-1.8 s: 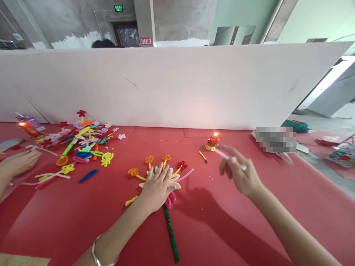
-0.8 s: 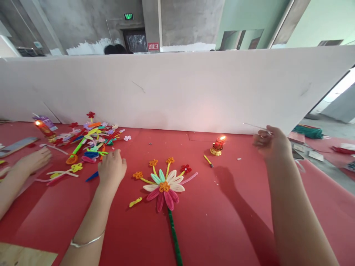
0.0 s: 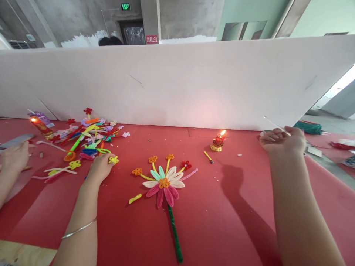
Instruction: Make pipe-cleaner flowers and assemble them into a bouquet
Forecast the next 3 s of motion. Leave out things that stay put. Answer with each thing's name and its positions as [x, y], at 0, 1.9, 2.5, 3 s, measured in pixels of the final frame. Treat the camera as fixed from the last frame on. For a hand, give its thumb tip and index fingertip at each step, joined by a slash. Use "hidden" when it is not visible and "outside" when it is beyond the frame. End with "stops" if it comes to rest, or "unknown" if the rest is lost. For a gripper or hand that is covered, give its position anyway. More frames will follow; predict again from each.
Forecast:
translucent hot glue stick: [277, 126] [278, 125] [269, 126] [249, 129]
yellow looped pipe-cleaner flower: [113, 160] [144, 207] [146, 180] hidden
left hand: [112, 162]/[114, 158] [141, 204]/[142, 203] [149, 180]/[149, 178] [147, 176]/[146, 182]
right hand: [281, 130]/[288, 132] [280, 129]/[288, 130] [273, 130]/[280, 133] [254, 130]/[261, 130]

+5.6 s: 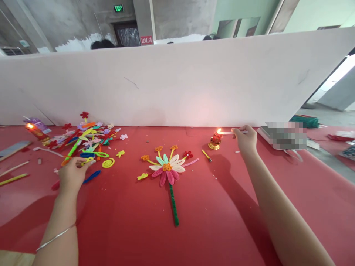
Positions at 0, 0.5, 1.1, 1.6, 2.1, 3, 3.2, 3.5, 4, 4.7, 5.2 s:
translucent hot glue stick: [233, 133] [231, 132] [232, 133] [232, 133] [231, 132] [228, 133] [209, 174] [200, 184] [202, 190] stops
yellow looped pipe-cleaner flower: [87, 161] hidden hidden [162, 167] [163, 166] [169, 164] [178, 174] [182, 182] [187, 189] [190, 191] [189, 191]
right hand: [234, 131]/[238, 134] [233, 129]/[238, 133] [234, 128]/[239, 133] [233, 129]/[237, 133] [233, 129]/[237, 133] [239, 131]/[241, 132] [217, 171]/[217, 174] [208, 183]/[203, 185] [204, 190]/[204, 198] [204, 191]/[204, 200] [204, 193]/[202, 197]

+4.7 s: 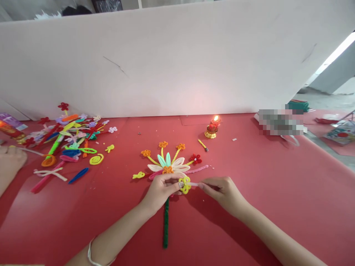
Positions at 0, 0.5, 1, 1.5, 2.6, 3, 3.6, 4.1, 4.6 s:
translucent hot glue stick: [199, 185] [198, 186] [214, 167] [223, 164] [214, 173] [211, 177] [220, 184] [222, 199] [217, 185]
yellow looped pipe-cleaner flower: [185, 185] [185, 185] [186, 186] [176, 174] [189, 189] [193, 194] [201, 183] [199, 185] [197, 183]
left hand: [184, 183]/[186, 177] [184, 184]/[185, 179] [185, 184]/[185, 179] [174, 173]/[174, 169] [183, 196]/[192, 195] [184, 205]/[196, 205] [192, 179]/[187, 183] stops
right hand: [201, 184]/[201, 193] [201, 186]/[198, 189] [217, 166]/[212, 177] [211, 172]/[215, 172] [199, 183]/[211, 184] [196, 194]/[209, 190] [212, 180]/[213, 186] [210, 186]/[221, 197] [207, 186]/[215, 192]

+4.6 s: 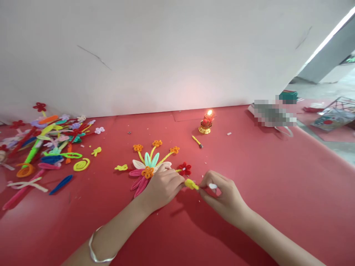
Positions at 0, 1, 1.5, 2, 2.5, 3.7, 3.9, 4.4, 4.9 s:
translucent hot glue stick: [212, 186] [206, 175] [205, 175] [204, 175] [202, 177] [198, 175] [197, 175] [200, 172] [205, 166]
left hand: [185, 180]/[182, 186] [188, 185]/[185, 187] [189, 187]/[186, 190] [189, 188]/[188, 190] [187, 188]/[188, 190] [186, 185]/[187, 190] [186, 187]/[187, 191] [189, 185]/[191, 186] [190, 197]/[195, 189]
right hand: [202, 187]/[211, 194] [195, 188]/[211, 186] [196, 191]/[212, 187] [196, 188]/[212, 187] [199, 187]/[209, 190] [197, 189]/[209, 185] [198, 189]/[207, 186] [197, 187]/[211, 181] [201, 182]/[214, 176]

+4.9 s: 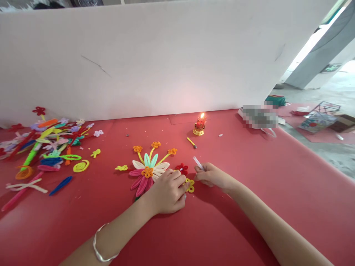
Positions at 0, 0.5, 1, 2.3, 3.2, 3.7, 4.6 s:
translucent hot glue stick: [199, 164] [204, 158] [209, 157] stops
right hand: [195, 179]/[206, 173] [197, 169]/[208, 168] [195, 169]/[208, 165] stops

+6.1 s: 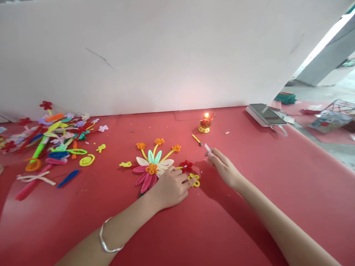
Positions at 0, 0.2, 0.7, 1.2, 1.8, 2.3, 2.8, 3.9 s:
translucent hot glue stick: hidden [208, 152] [208, 156] [198, 165] [197, 168] [196, 169] [196, 171] [195, 172]
small yellow pipe-cleaner flower: [125, 164] [125, 164] [125, 164] [125, 164] [125, 169] [125, 173] [126, 168] [128, 167]
left hand: [188, 187]/[196, 179] [187, 185]/[196, 180] [185, 179]/[189, 180] [186, 178]/[185, 181] [142, 154]/[134, 166] [129, 169]/[120, 176] [127, 171]/[128, 167] [129, 164]/[129, 167]

